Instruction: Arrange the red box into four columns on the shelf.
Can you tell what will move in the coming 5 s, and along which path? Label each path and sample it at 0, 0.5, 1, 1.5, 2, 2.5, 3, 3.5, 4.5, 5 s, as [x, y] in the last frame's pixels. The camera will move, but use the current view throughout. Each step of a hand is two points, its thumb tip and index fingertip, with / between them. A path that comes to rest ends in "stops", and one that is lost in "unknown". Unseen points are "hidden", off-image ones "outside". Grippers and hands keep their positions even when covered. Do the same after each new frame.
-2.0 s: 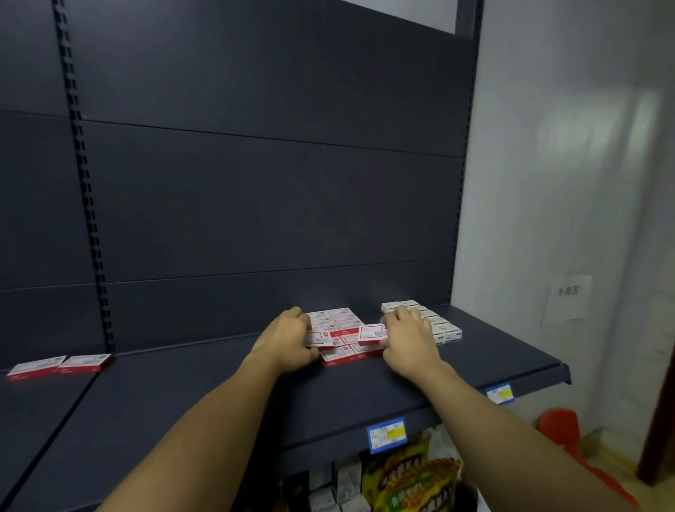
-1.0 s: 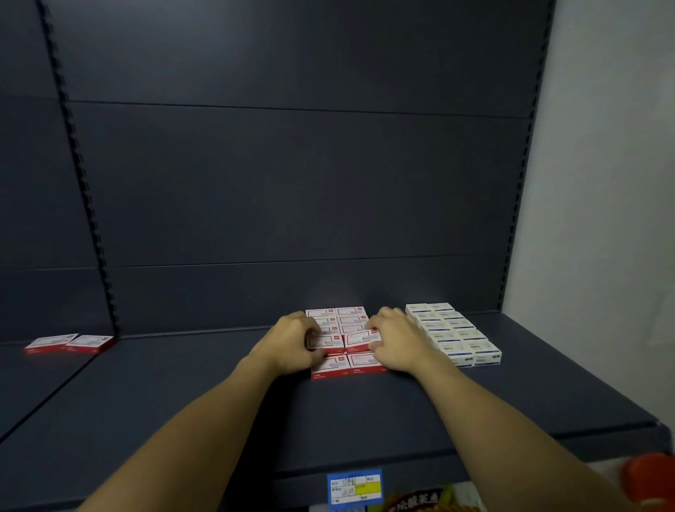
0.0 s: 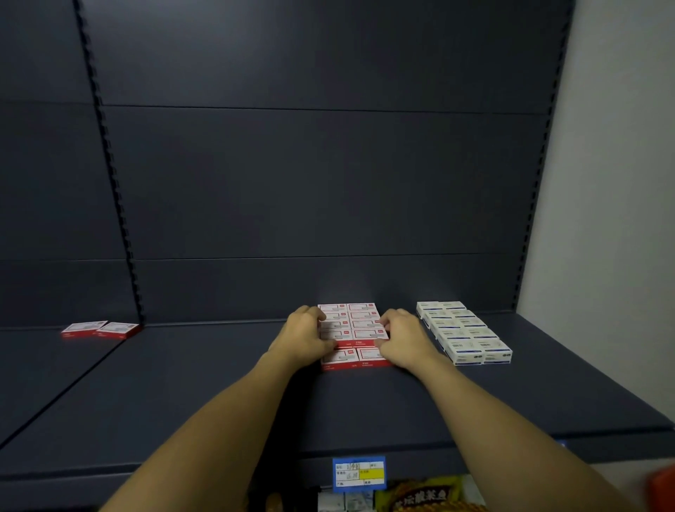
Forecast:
left hand: [337, 339]/[324, 313] [351, 370]/[329, 313] [349, 364]/[328, 314] [290, 348]/[286, 326] [240, 352]/[237, 331] [143, 351]/[148, 331] [77, 351]/[87, 335] [49, 348]/[57, 329] [51, 335]/[63, 315] [61, 332]/[71, 309]
right hand: [378, 340]/[380, 323] [364, 357]/[377, 322] [365, 363]/[378, 320] [348, 331]/[356, 308] [322, 325]/[327, 309] [235, 333]/[243, 316] [163, 342]/[176, 323] [119, 328]/[137, 310] [89, 333]/[109, 309] [101, 334]/[126, 309]

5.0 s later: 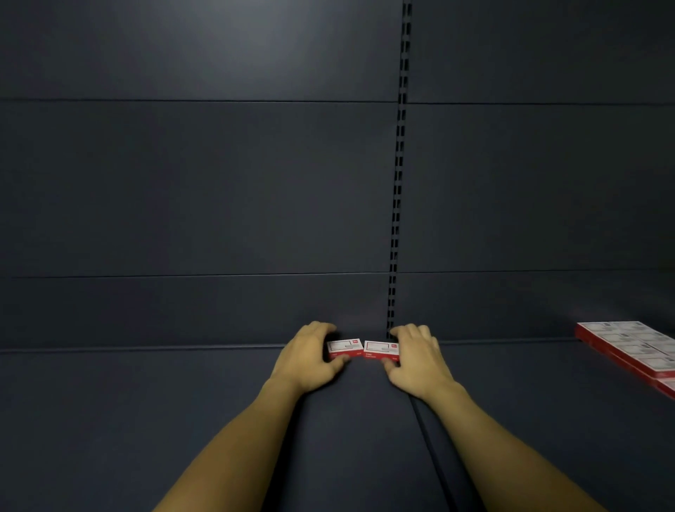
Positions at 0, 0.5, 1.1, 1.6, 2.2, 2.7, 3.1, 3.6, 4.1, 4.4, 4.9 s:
red and white staple box: [345, 347] [343, 352] [341, 351] [349, 342] [451, 360] [610, 390] outside outside outside outside outside
red and white staple box: [382, 349] [384, 354] [385, 351] [415, 355] [531, 370] outside outside outside outside outside outside
left hand: [347, 354]/[334, 326] [343, 357]/[335, 342] [341, 358]/[337, 347] [348, 354]/[342, 340] [451, 369]/[446, 348] [621, 405]/[604, 374] outside/[669, 381] outside outside outside/[672, 334] outside
right hand: [383, 356]/[391, 327] [387, 358]/[391, 334] [385, 358]/[390, 342] [415, 364]/[421, 342] [536, 378]/[550, 358] outside outside outside outside outside outside

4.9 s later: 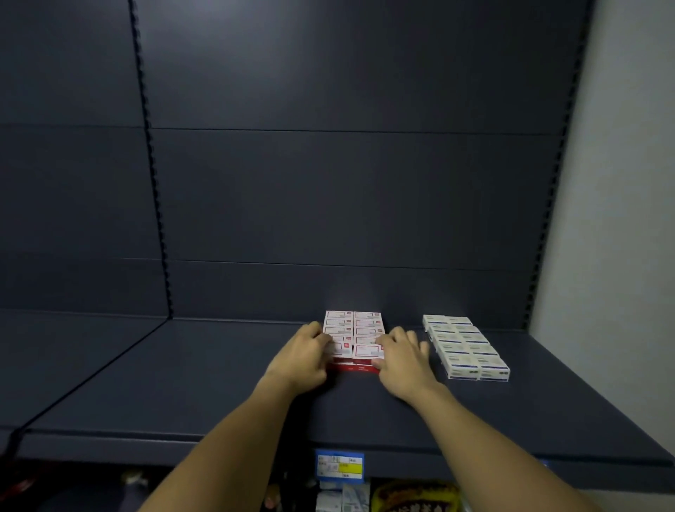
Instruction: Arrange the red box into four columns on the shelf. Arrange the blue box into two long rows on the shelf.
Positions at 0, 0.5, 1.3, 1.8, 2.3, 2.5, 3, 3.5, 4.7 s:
white and blue paper clip box: [463, 366] [463, 366] [463, 366] [463, 366] [463, 366] [463, 366] [463, 366] [462, 367] [467, 392]
white and blue paper clip box: [493, 367] [493, 367] [493, 367] [493, 367] [493, 367] [493, 367] [493, 367] [489, 368] [502, 394]
left hand: [326, 355]/[330, 342] [331, 354]/[321, 333] [326, 363]/[325, 335] [321, 365]/[317, 337] [390, 343]/[386, 323] [413, 351]/[404, 334] [446, 354]/[441, 355] [449, 358]/[446, 359] [459, 378]/[451, 375]
right hand: [374, 355]/[376, 336] [373, 356]/[389, 333] [386, 369]/[383, 336] [395, 360]/[398, 338] [484, 334]/[483, 318] [512, 337]/[508, 322] [523, 346]/[523, 348] [505, 364]/[508, 367] [518, 387]/[520, 387]

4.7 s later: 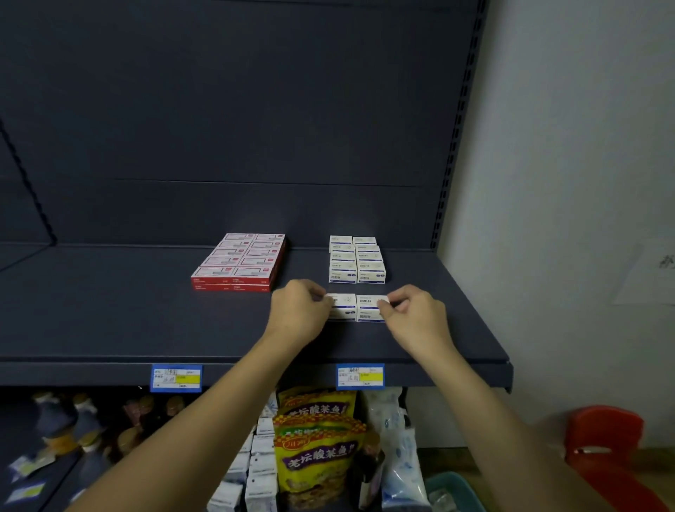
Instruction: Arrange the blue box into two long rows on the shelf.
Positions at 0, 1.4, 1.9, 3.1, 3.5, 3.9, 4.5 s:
white and blue paper clip box: [343, 271] [343, 271] [338, 278] [339, 293] stops
white and blue paper clip box: [371, 271] [371, 271] [367, 279] [369, 293] stops
left hand: [326, 293]/[323, 290] [326, 260]/[316, 269] [335, 268]/[318, 271] [333, 292]/[324, 292] [331, 291]/[323, 291] [323, 256]/[316, 261] [337, 253]/[326, 256]
right hand: [383, 299]/[386, 300] [382, 261]/[392, 277] [372, 273]/[382, 278] [373, 292]/[384, 292] [373, 289]/[384, 295] [388, 263]/[392, 272] [370, 255]/[376, 262]

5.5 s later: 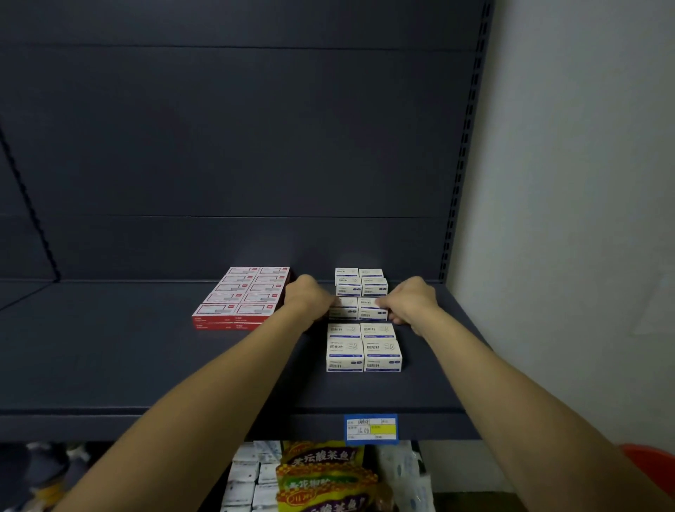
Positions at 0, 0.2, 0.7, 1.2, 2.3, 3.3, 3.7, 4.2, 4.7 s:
white and blue paper clip box: [348, 285] [348, 285] [348, 285] [348, 285] [349, 285] [346, 290] [343, 293] [342, 300] [342, 302]
white and blue paper clip box: [374, 286] [374, 286] [374, 286] [374, 286] [375, 285] [371, 290] [368, 294] [370, 300] [370, 302]
left hand: [338, 298]/[320, 301] [339, 304]/[322, 306] [338, 312]/[327, 315] [340, 313]/[320, 309] [342, 276]/[331, 281] [341, 283]/[335, 289] [337, 287]/[333, 291] [337, 300]/[330, 300] [337, 302]/[331, 305]
right hand: [378, 304]/[387, 306] [378, 307]/[388, 309] [378, 313]/[388, 314] [379, 315]/[387, 316] [388, 278]/[392, 289] [379, 282]/[382, 288] [378, 289]/[378, 286] [376, 300]/[380, 298] [375, 302]/[379, 301]

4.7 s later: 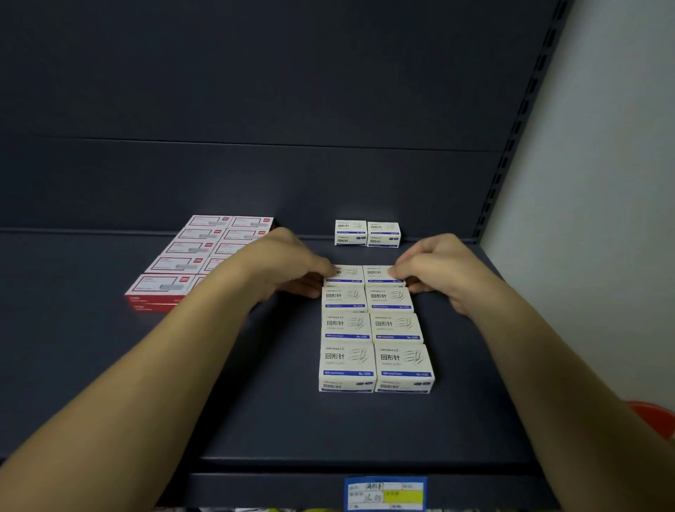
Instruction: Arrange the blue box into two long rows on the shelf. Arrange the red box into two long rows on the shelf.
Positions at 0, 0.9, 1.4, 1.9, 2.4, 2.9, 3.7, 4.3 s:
white and blue paper clip box: [351, 232] [351, 232] [352, 232] [349, 236] [346, 249] [344, 256] stops
white and blue paper clip box: [384, 233] [384, 233] [382, 233] [382, 240] [381, 251] [379, 256] stops
left hand: [337, 273]/[329, 277] [328, 242]/[322, 248] [337, 219]/[335, 222] [343, 230]/[340, 225] [342, 244]/[340, 240] [339, 255]/[338, 253] [342, 254]/[336, 247] [258, 214]/[264, 219]
right hand: [391, 274]/[396, 271] [395, 242]/[408, 240] [390, 223]/[398, 222] [385, 231]/[389, 228] [382, 243]/[383, 239] [382, 255]/[382, 251] [385, 249]/[383, 245] [399, 230]/[401, 212]

